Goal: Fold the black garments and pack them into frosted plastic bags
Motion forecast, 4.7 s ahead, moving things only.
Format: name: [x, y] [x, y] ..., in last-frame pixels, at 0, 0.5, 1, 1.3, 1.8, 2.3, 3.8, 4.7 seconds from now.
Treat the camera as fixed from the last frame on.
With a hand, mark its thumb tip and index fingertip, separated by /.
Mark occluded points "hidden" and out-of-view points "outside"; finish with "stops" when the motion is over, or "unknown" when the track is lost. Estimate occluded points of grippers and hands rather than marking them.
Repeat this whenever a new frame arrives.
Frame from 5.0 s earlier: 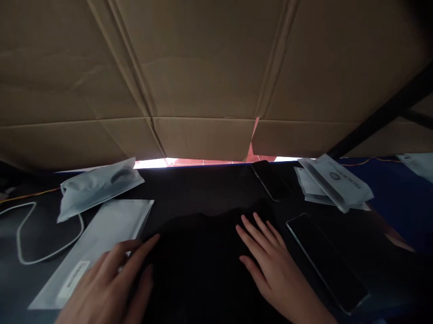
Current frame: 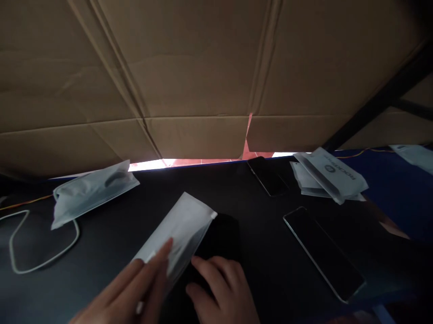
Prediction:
black garment: [218, 248] [220, 242] [222, 253] [215, 261] [213, 250] [206, 256] [203, 257] [211, 257]
frosted zip bag with barcode label: hidden [166, 255] [170, 252] [171, 249] [192, 248] [196, 253] [196, 261] [201, 265]
right hand: [196, 276]/[189, 281] [193, 277]/[187, 280] [222, 301]/[212, 269] [235, 280]/[224, 250] [199, 294]/[199, 290] [213, 293]/[204, 279] [230, 277]/[222, 260] [242, 269]/[228, 262]

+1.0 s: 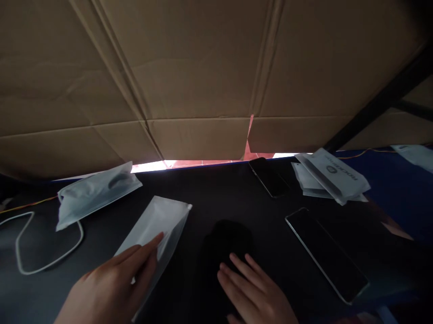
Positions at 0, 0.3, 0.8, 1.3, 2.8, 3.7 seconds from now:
black garment: [225, 255] [220, 263] [216, 251] [210, 257] [207, 259] [215, 258]
frosted zip bag with barcode label: [174, 253] [176, 251] [196, 250] [199, 255] [200, 263] [205, 266]
right hand: [226, 302]/[216, 270] [239, 281]/[228, 251] [204, 295]/[203, 291] [217, 294]/[208, 281] [234, 278]/[226, 261] [246, 271]/[231, 264]

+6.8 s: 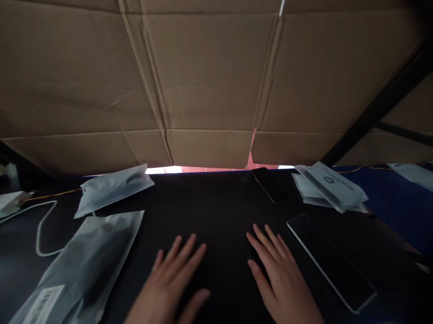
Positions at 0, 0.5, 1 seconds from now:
black garment: [85, 274] [155, 259] [211, 280]
frosted zip bag with barcode label: [83, 273] [151, 265] [210, 285]
left hand: [191, 280]/[195, 242] [161, 272]/[165, 237] [195, 316]/[212, 274]
right hand: [250, 260]/[245, 234] [250, 260]/[246, 235] [252, 285]/[235, 265]

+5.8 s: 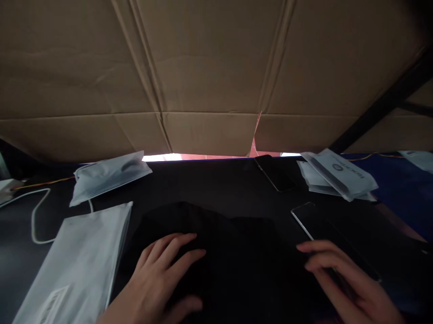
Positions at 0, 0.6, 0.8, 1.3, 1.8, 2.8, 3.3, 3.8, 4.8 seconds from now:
black garment: [223, 259] [229, 250] [218, 250] [213, 249] [221, 251] [227, 257] [226, 256] [219, 259] [206, 253]
left hand: [188, 284]/[200, 252] [186, 225]/[194, 194] [207, 242]/[205, 204] [217, 310]/[219, 241] [211, 232]/[207, 199] [179, 243]/[190, 231] [179, 251]/[191, 225] unknown

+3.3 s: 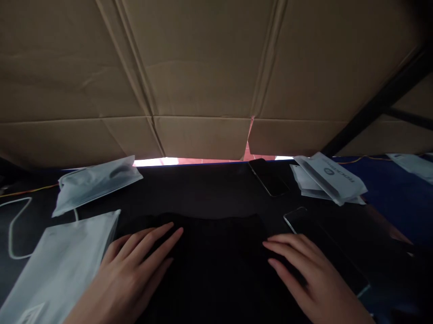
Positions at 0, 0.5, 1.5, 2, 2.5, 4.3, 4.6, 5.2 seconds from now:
black garment: [216, 267] [210, 269] [197, 264] [225, 242] [219, 255] [233, 252] [233, 252] [224, 267]
frosted zip bag with barcode label: [62, 272] [62, 272] [62, 272] [62, 272] [62, 272] [166, 259] [168, 268] [184, 252]
right hand: [272, 265]/[260, 250] [271, 279]/[269, 259] [247, 277]/[240, 244] [263, 277]/[257, 244] [267, 269]/[258, 243] [190, 299]/[178, 293] [201, 310]/[186, 305] [230, 286]/[223, 259]

